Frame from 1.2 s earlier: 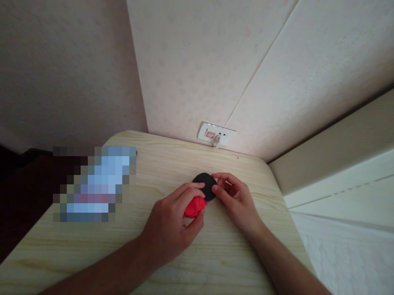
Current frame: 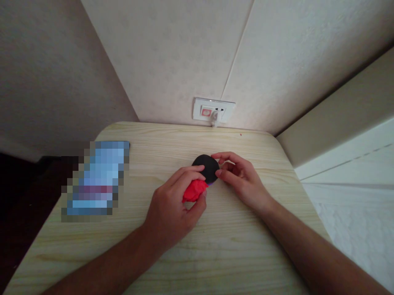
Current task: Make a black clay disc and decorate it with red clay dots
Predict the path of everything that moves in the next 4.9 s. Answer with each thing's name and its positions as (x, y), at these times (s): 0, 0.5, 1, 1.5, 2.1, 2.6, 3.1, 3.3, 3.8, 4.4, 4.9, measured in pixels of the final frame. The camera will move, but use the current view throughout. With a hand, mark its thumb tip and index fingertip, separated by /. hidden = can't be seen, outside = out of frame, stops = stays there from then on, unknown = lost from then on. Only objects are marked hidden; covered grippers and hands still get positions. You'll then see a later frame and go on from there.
large red clay lump: (195, 191) (195, 191) (195, 191) (195, 192) (195, 191) (195, 192) (189, 196) (192, 203) (194, 215) stops
small red clay bit: hidden (215, 173) (216, 174) (216, 175) (216, 173) hidden hidden hidden hidden (212, 185) (213, 185)
left hand: (200, 190)/(207, 182) (199, 189)/(206, 182) (199, 190)/(206, 181) (199, 191)/(206, 181) (200, 192)/(206, 181) (199, 192)/(206, 183) (199, 199)/(210, 188) (215, 202)/(217, 204) (218, 210)/(225, 197) (213, 203)/(222, 195) (209, 197)/(219, 190)
right hand: (216, 172)/(212, 159) (215, 170)/(212, 158) (218, 168)/(214, 156) (223, 178)/(215, 178) (222, 178)/(214, 176) (232, 160)/(226, 165) (227, 169)/(225, 175) (216, 191)/(214, 195) (208, 200)/(212, 190) (215, 195)/(206, 192) (220, 193)/(210, 190)

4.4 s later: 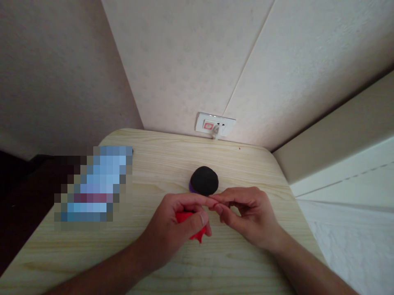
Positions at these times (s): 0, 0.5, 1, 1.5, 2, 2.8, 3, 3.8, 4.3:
large red clay lump: (191, 224) (191, 226) (189, 227) (194, 221) (192, 212) (195, 212) stops
small red clay dot: hidden hidden hidden hidden hidden (214, 208) (215, 204) (220, 190) (220, 187)
left hand: (212, 216)/(221, 208) (209, 209)/(218, 202) (206, 206)/(218, 197) (200, 197)/(211, 190) (204, 204)/(206, 187) (203, 199)/(204, 187) (204, 200)/(205, 189) (208, 208)/(208, 195) (209, 207)/(210, 197)
right hand: (214, 208)/(206, 204) (218, 205)/(210, 202) (218, 204)/(213, 200) (218, 214)/(215, 213) (218, 218)/(207, 216) (224, 209)/(214, 207) (245, 191)/(238, 200) (219, 191)/(220, 196) (222, 183)/(218, 191)

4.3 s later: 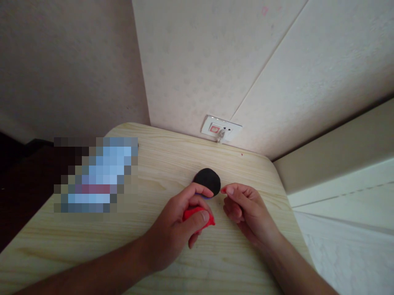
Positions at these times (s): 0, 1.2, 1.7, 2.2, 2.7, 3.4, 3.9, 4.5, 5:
large red clay lump: (198, 216) (191, 206) (191, 207) (191, 207) (191, 205) (191, 205) (191, 204) (189, 204) (197, 215)
small red clay dot: (223, 190) (218, 182) stops
left hand: (212, 209)/(212, 199) (203, 203)/(205, 187) (202, 203)/(205, 186) (204, 202)/(205, 185) (202, 201)/(204, 185) (202, 200)/(204, 185) (202, 200)/(205, 185) (203, 197)/(203, 184) (201, 192)/(205, 191)
right hand: (226, 186)/(221, 194) (220, 192)/(216, 183) (221, 187)/(217, 186) (218, 205)/(216, 186) (217, 206)/(216, 188) (219, 204)/(217, 189) (217, 204)/(217, 180) (229, 196)/(224, 182) (210, 220)/(205, 205)

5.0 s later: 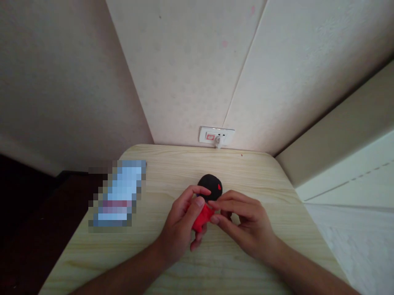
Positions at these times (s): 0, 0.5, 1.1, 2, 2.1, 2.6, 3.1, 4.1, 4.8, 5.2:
large red clay lump: (203, 217) (199, 218) (201, 218) (198, 216) (197, 215) (196, 212) (196, 210) (202, 219) (202, 221) (206, 228)
small red clay dot: hidden hidden hidden hidden hidden (214, 211) (230, 184) (224, 207) hidden hidden
left hand: (203, 196)/(208, 196) (209, 220)/(210, 201) (210, 220)/(211, 201) (209, 213)/(210, 198) (208, 210)/(208, 197) (208, 207)/(207, 196) (207, 205)/(207, 197) (218, 224)/(225, 222) (216, 224)/(222, 205) (221, 236)/(234, 225)
right hand: (213, 221)/(206, 208) (211, 217)/(208, 218) (213, 226)/(210, 221) (217, 218)/(208, 218) (218, 217)/(210, 218) (218, 215)/(211, 215) (230, 189)/(228, 188) (224, 208)/(225, 219) (218, 209)/(215, 199) (215, 220)/(218, 209)

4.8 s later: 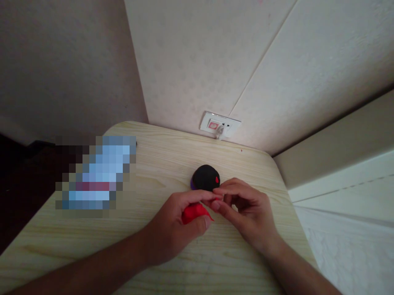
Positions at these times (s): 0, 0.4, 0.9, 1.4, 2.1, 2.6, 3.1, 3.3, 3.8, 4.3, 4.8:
large red clay lump: (195, 214) (199, 223) (193, 210) (191, 205) (189, 206) (189, 207) (187, 209) (189, 209) (188, 205) stops
small red clay dot: hidden hidden (218, 199) (216, 210) (215, 206) stops
left hand: (211, 219)/(219, 199) (216, 234)/(231, 222) (213, 210)/(224, 206) (216, 206)/(216, 214) (214, 209)/(212, 211) (208, 207)/(211, 203) (208, 208)/(211, 211) (215, 213)/(215, 208) (211, 209)/(211, 211) (214, 211)/(212, 211) (213, 208)/(212, 211)
right hand: (214, 203)/(213, 193) (210, 215)/(216, 204) (220, 205)/(216, 194) (216, 213)/(216, 209) (217, 211)/(212, 207) (215, 209)/(213, 209) (214, 212)/(213, 208) (216, 207)/(217, 208) (214, 209)/(213, 213) (216, 209)/(216, 214) (215, 209)/(216, 214)

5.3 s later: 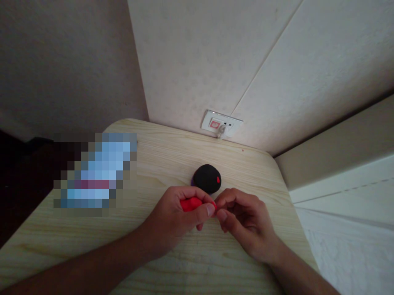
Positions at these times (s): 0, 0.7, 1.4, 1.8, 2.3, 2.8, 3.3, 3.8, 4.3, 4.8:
small red clay dot: (216, 208) (218, 210) (216, 207) (215, 202) (214, 207) (212, 205) (215, 202) (215, 207) (219, 173) (217, 169)
left hand: (216, 207)/(213, 213) (217, 211)/(215, 216) (220, 212)/(219, 207) (221, 211)/(220, 206) (217, 210)/(215, 215) (215, 211)/(215, 216) (216, 211)/(216, 210) (213, 211)/(213, 216) (214, 208)/(213, 199) (212, 209)/(212, 200)
right hand: (216, 211)/(216, 215) (219, 212)/(217, 216) (218, 207)/(216, 212) (216, 207)/(214, 206) (214, 206)/(211, 201) (213, 206)/(212, 212) (217, 199)/(216, 206) (215, 205)/(212, 203) (220, 176)/(219, 176) (218, 172)/(216, 172)

